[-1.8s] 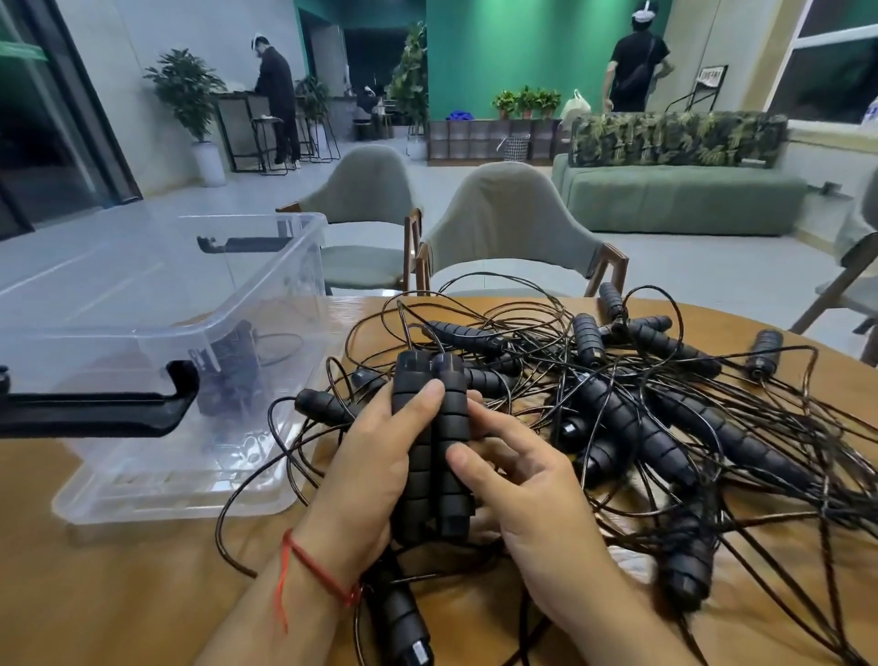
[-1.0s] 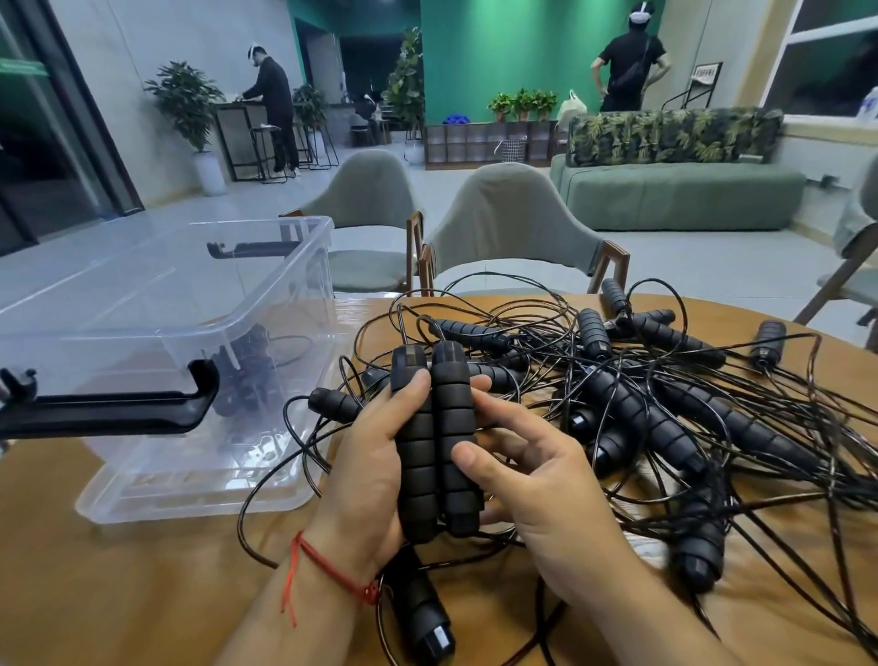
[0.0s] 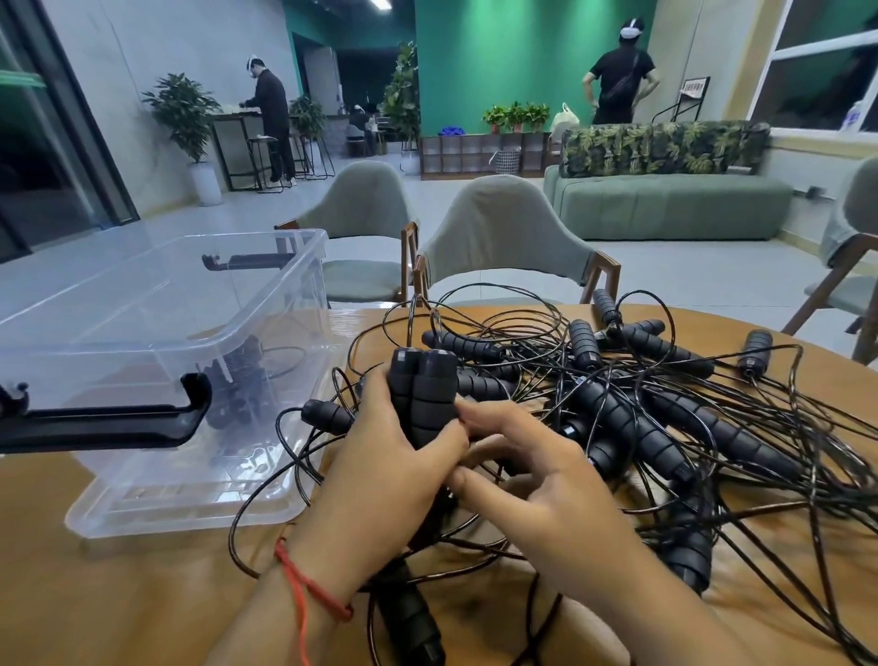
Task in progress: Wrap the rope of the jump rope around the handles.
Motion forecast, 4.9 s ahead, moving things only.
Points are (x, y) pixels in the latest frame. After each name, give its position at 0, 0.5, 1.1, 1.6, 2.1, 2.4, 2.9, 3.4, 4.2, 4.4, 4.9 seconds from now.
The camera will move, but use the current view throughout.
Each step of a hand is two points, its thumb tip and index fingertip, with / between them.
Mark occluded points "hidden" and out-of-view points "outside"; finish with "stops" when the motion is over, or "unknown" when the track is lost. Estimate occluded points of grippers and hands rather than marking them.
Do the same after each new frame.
black jump rope with foam handles: (424, 433) (453, 425) (365, 407) (330, 393) (372, 406) (433, 412) (502, 450) (566, 491) (425, 440) (408, 428) (431, 433)
left hand: (466, 424)/(432, 379) (473, 469)/(472, 367) (382, 363)/(410, 374) (340, 339)/(352, 362) (411, 342)/(398, 365) (489, 405)/(457, 355) (512, 450)/(518, 404) (537, 468)/(571, 390) (406, 394)/(458, 426) (401, 389)/(443, 407) (397, 406)/(444, 428)
right hand: (455, 475)/(449, 411) (523, 393)/(525, 413) (525, 402)/(536, 449) (489, 448)/(516, 461) (508, 413)/(509, 418) (503, 403)/(507, 416) (500, 447)/(507, 446) (569, 389)/(571, 409) (463, 439)/(460, 445) (447, 448)/(458, 462) (421, 475)/(417, 437)

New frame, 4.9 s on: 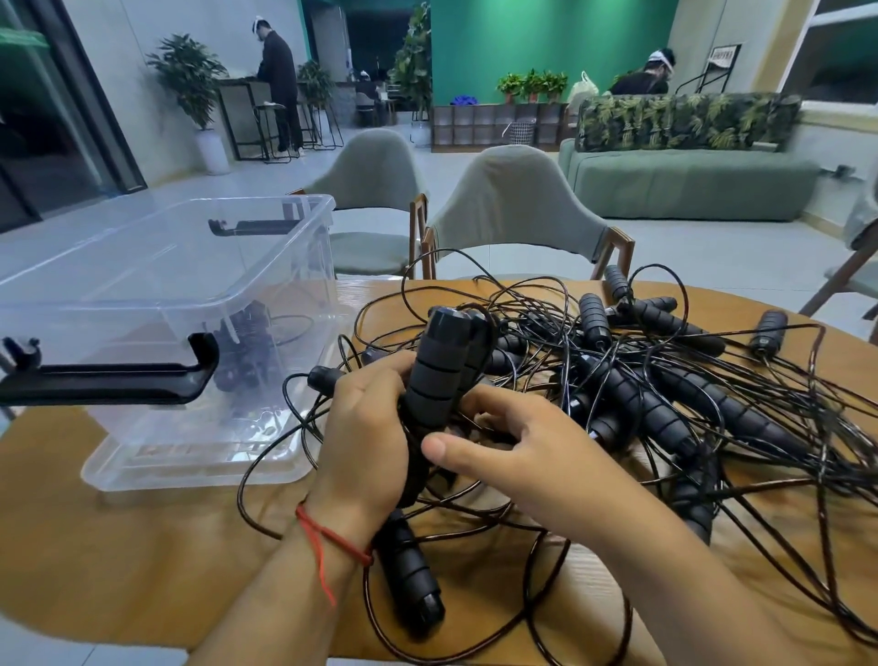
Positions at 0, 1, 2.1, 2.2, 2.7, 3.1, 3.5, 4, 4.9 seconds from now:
black jump rope with foam handles: (436, 398) (487, 367) (519, 342) (535, 338) (505, 351) (461, 324) (505, 370) (501, 406) (462, 336)
left hand: (403, 372)/(449, 394) (491, 400)/(483, 337) (431, 333)/(450, 305) (411, 323)/(452, 337) (456, 330)/(468, 360) (450, 352)/(417, 319) (510, 417)/(472, 367) (473, 387)/(511, 427) (465, 381)/(434, 339)
right hand: (425, 437)/(422, 402) (492, 377)/(468, 391) (539, 337)/(479, 369) (543, 325)/(481, 363) (493, 375)/(469, 396) (495, 354)/(476, 413) (519, 329)/(475, 377) (497, 396)/(468, 413) (478, 388)/(479, 389)

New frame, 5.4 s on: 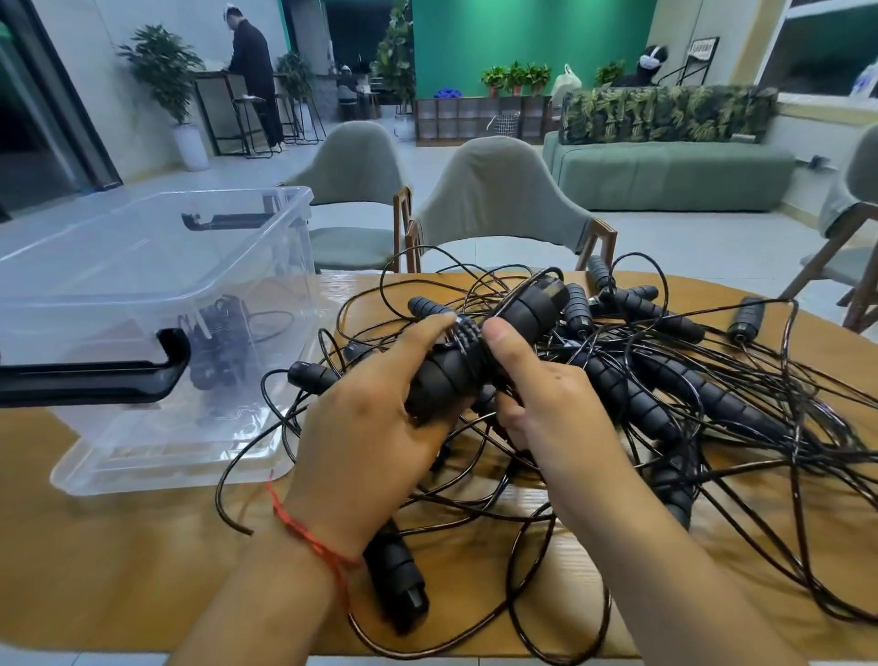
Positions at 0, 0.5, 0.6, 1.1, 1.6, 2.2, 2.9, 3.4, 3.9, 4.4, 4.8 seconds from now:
black jump rope with foam handles: (480, 350) (486, 345) (484, 353) (475, 366) (457, 343) (481, 342) (471, 366) (463, 342) (475, 354) (467, 426) (468, 389)
left hand: (465, 396)/(447, 314) (424, 330)/(488, 404) (442, 344)/(493, 431) (466, 405)/(501, 447) (463, 402)/(432, 392) (484, 410)/(447, 360) (488, 423)/(506, 445) (445, 406)/(436, 392) (462, 416)/(432, 364) (505, 565)/(540, 551) (503, 467)/(494, 471)
right hand: (491, 323)/(506, 411) (503, 341)/(506, 416) (499, 365)/(485, 412) (496, 369)/(494, 425) (506, 340)/(502, 398) (463, 352)/(458, 364) (488, 380)/(485, 411) (476, 398)/(479, 386) (463, 342)/(452, 361) (472, 442)/(438, 421) (493, 408)/(476, 378)

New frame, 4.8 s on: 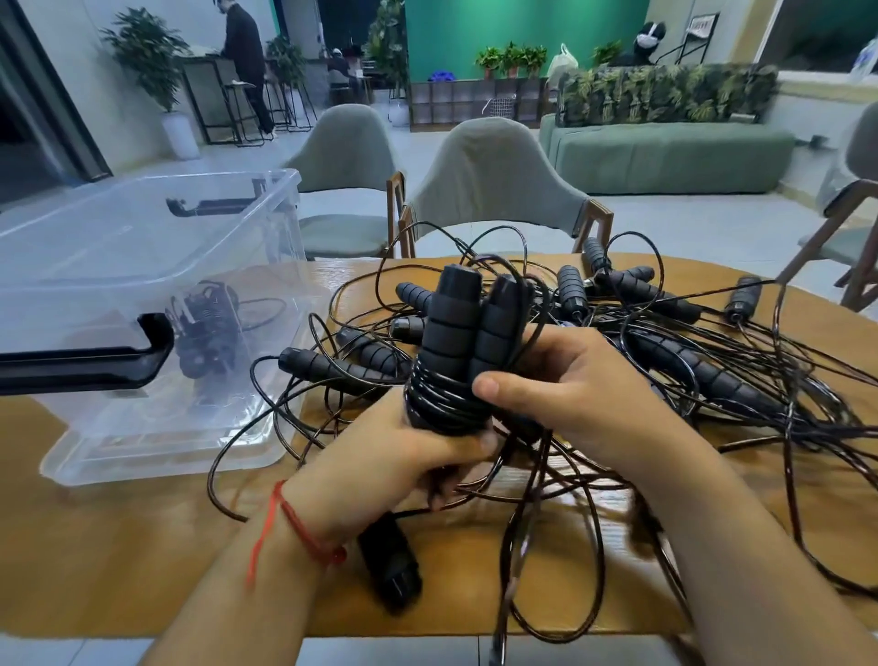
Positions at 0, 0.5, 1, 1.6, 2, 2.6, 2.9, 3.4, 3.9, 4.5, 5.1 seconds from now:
black jump rope with foam handles: (457, 371) (417, 326) (456, 344) (471, 414) (452, 349) (458, 347) (475, 386) (467, 392) (435, 332) (468, 359) (470, 384)
left hand: (493, 448)/(484, 453) (426, 370)/(420, 364) (467, 414)/(446, 368) (487, 521)/(520, 484) (472, 425)/(476, 391) (439, 392)/(413, 330) (497, 478)/(492, 413) (489, 489)/(479, 471) (457, 386)/(438, 355) (499, 438)/(476, 378) (487, 473)/(502, 423)
right hand: (482, 389)/(464, 359) (445, 345)/(437, 327) (433, 379)/(439, 337) (470, 474)/(437, 420) (473, 403)/(463, 359) (431, 353)/(426, 349) (473, 393)/(446, 375) (467, 422)/(446, 382) (457, 350)/(443, 344) (444, 378)/(441, 358) (478, 422)/(449, 381)

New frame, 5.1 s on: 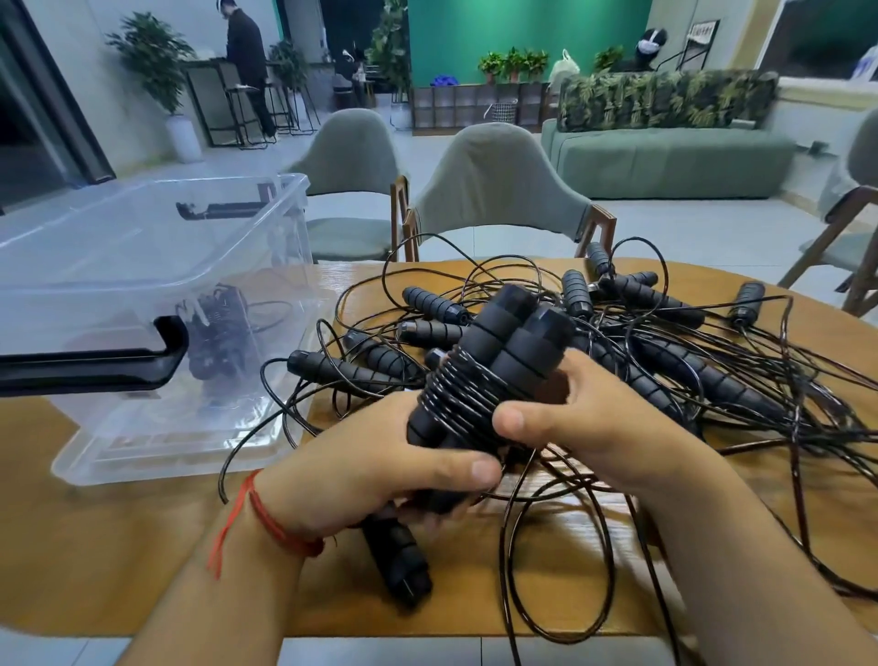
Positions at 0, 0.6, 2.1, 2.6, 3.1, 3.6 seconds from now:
black jump rope with foam handles: (480, 387) (454, 348) (458, 347) (492, 355) (495, 409) (490, 361)
left hand: (498, 475)/(512, 426) (444, 392)/(414, 347) (468, 399)/(440, 342) (509, 423)/(474, 367) (526, 492)/(516, 472) (506, 440)/(478, 359)
right hand: (490, 425)/(459, 384) (437, 353)/(439, 348) (471, 357)/(454, 350) (487, 336)/(481, 354) (515, 366)/(464, 373) (482, 369)/(489, 380)

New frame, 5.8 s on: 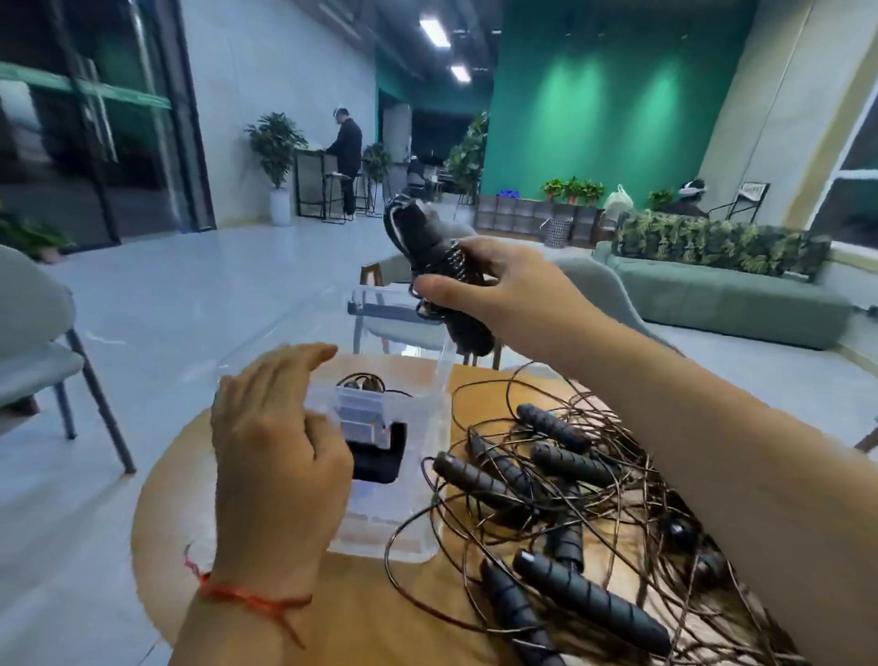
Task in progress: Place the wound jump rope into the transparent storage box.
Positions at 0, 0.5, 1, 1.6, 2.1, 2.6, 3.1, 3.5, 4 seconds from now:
black jump rope with foam handles: (439, 275) (367, 348) (333, 382) (356, 386) (355, 388) (360, 384) stops
left hand: (299, 421)/(326, 354) (287, 427)/(299, 383) (276, 428)/(301, 390) (285, 423)/(307, 389) (290, 425)/(308, 389) (292, 421)/(310, 389) (294, 419)/(306, 383) (314, 419)/(333, 369) (434, 431)/(457, 376)

